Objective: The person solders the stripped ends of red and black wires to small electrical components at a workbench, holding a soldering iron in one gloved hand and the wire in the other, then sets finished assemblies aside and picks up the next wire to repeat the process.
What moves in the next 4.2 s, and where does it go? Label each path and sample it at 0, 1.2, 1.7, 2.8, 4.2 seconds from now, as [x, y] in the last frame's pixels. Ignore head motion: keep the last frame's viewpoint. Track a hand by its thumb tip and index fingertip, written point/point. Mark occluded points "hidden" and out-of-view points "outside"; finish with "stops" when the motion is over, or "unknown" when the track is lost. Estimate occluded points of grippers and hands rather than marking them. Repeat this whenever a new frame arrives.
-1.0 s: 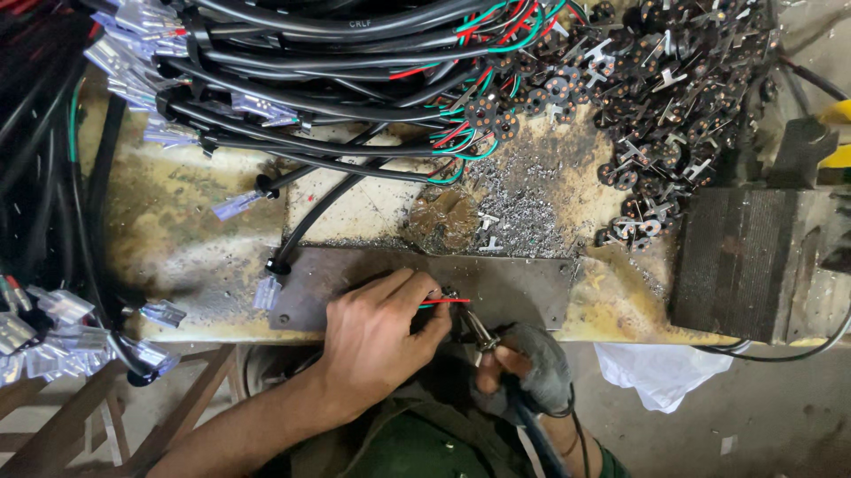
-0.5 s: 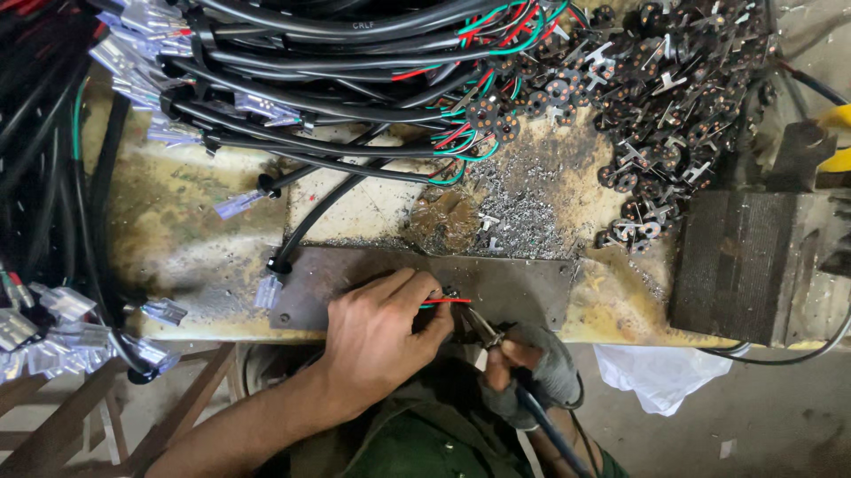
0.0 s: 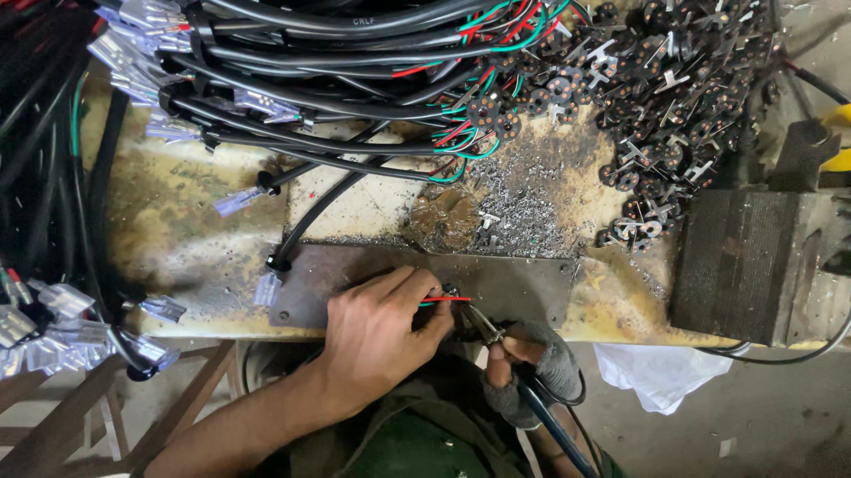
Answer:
blue-handled soldering iron: [527, 390] [509, 346] [511, 348] [531, 342] [485, 349]
black cable with red and green wire ends: [425, 301] [432, 307] [455, 308] [458, 308] [444, 339]
left hand: [445, 305]/[428, 296] [441, 315]/[445, 282] [441, 319]/[451, 296] [446, 319]/[445, 307] [449, 336]/[445, 330]
right hand: [511, 340]/[507, 355] [491, 320]/[497, 305] [491, 296]/[488, 287] [463, 302]/[516, 294] [483, 313]/[480, 311]

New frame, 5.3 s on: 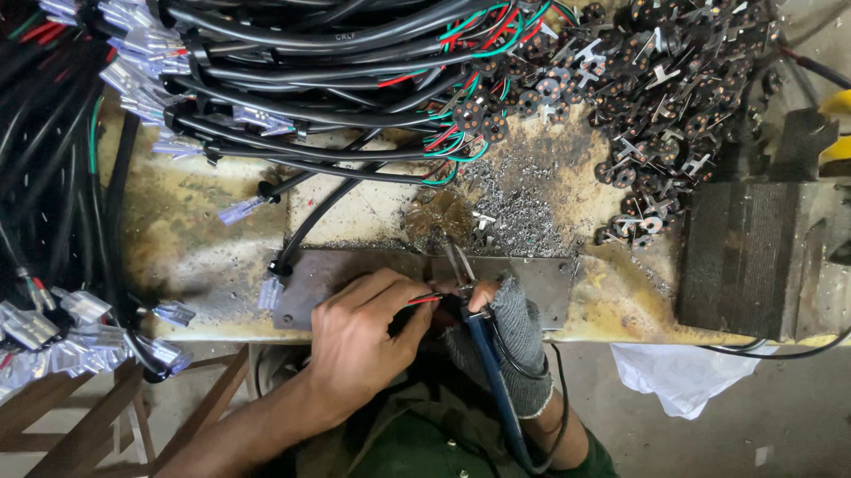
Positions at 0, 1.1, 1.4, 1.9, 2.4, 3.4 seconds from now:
blue-handled soldering iron: [485, 351] [526, 385] [535, 380] [513, 376] [627, 250] [524, 335]
right hand: [476, 300]/[475, 300] [498, 343]/[514, 341] [502, 334]/[517, 330] [484, 332]/[533, 327] [611, 185]/[625, 183] [472, 298]/[522, 289]

